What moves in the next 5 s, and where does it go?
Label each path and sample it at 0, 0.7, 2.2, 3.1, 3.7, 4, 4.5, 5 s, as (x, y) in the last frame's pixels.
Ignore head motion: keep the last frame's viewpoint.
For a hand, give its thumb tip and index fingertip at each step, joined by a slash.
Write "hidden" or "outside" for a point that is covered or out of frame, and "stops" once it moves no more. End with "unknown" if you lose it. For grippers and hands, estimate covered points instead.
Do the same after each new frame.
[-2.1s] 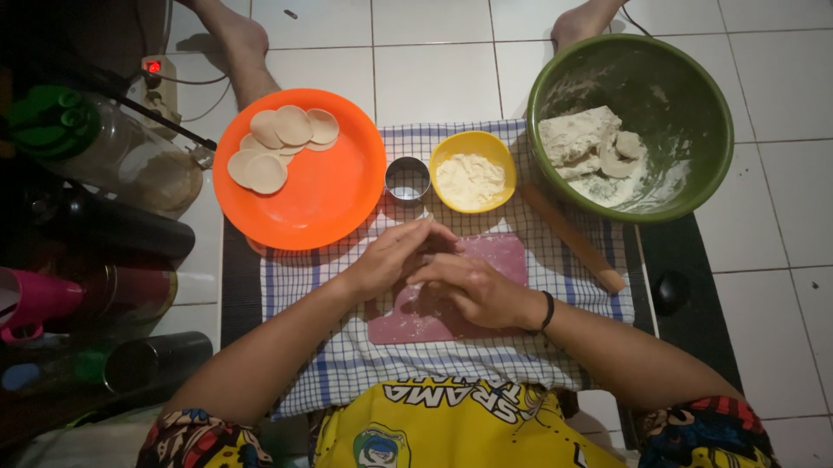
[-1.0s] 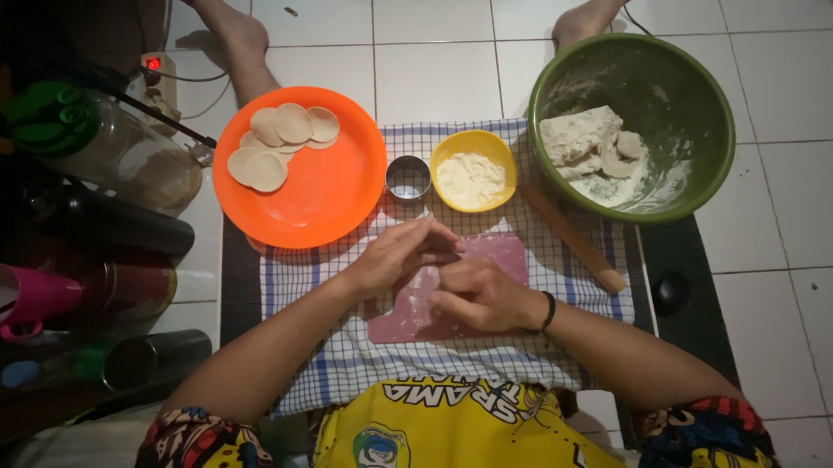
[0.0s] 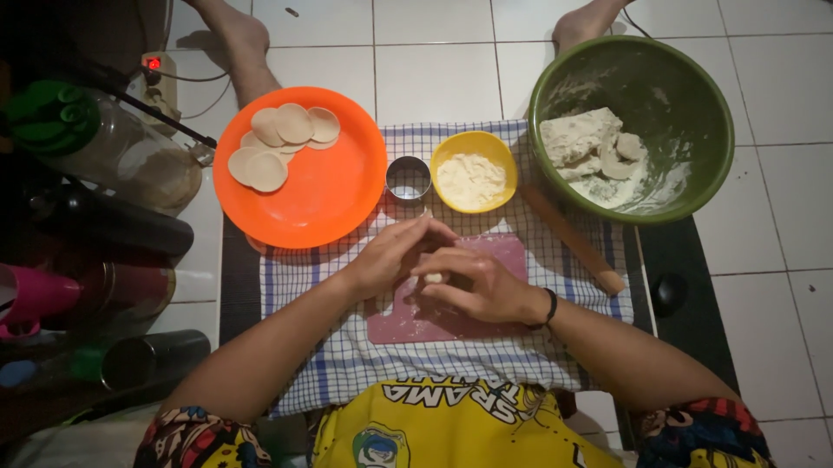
small piece of dough: (433, 278) (438, 277) (440, 269) (459, 285) (455, 284) (443, 281) (443, 273) (446, 271)
left hand: (421, 216)/(454, 237) (425, 218)/(456, 238) (427, 223)/(456, 239) (425, 218)/(454, 235) (425, 220)/(453, 235) (430, 220)/(457, 236) stops
right hand: (429, 292)/(419, 274) (426, 292)/(417, 274) (436, 271)/(409, 262) (428, 313)/(444, 287) (440, 299)/(439, 303) (431, 290)/(422, 281) (439, 277)/(418, 278) (441, 276)/(428, 277)

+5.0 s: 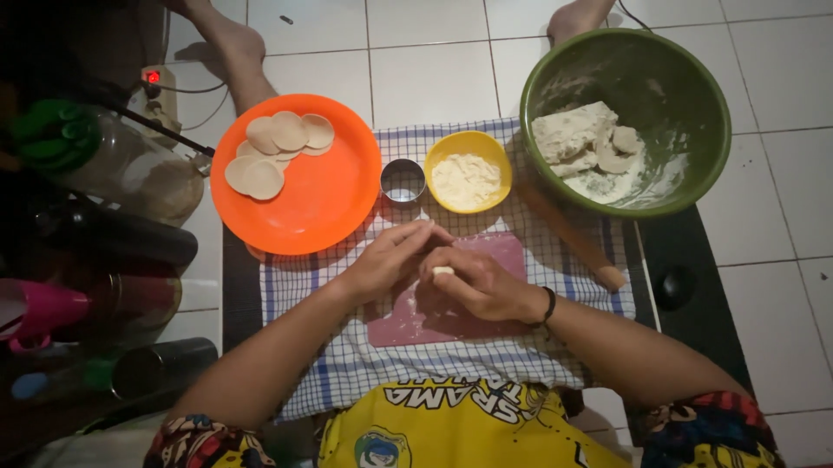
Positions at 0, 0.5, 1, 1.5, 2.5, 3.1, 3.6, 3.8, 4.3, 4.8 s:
right hand: (437, 277)/(425, 278) (455, 269)/(455, 282) (453, 259)/(434, 266) (441, 267)/(430, 264) (440, 276)/(455, 291) (434, 278)/(425, 266) (429, 295)/(431, 283) (422, 296)/(422, 286) (433, 286)/(453, 298) (451, 271)/(434, 282)

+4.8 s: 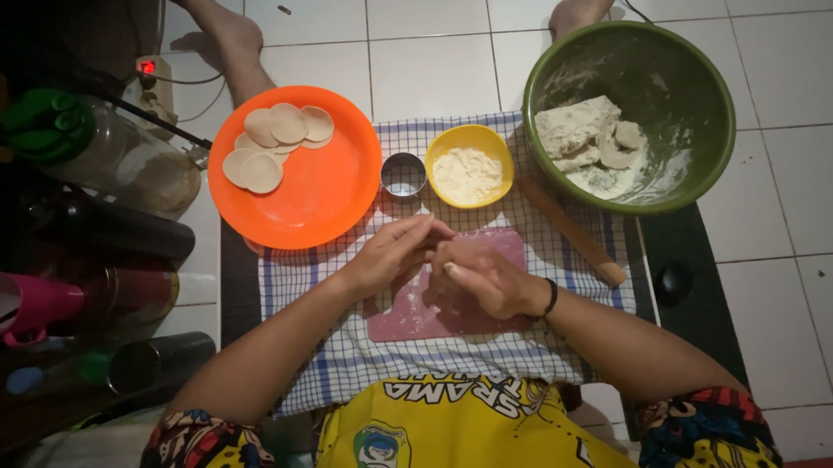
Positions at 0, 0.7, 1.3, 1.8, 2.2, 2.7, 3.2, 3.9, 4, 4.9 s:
small piece of dough: (449, 266) (448, 261) (438, 270) (447, 266) (451, 278) (446, 273) (442, 268) (453, 283) (452, 283) (446, 275)
right hand: (453, 266)/(435, 276) (435, 271)/(425, 260) (440, 271)/(420, 268) (435, 282)/(431, 266) (429, 292)/(436, 282) (435, 277)/(447, 284) (430, 283)/(418, 256) (430, 294)/(443, 289) (434, 281)/(446, 285) (430, 289)/(429, 275)

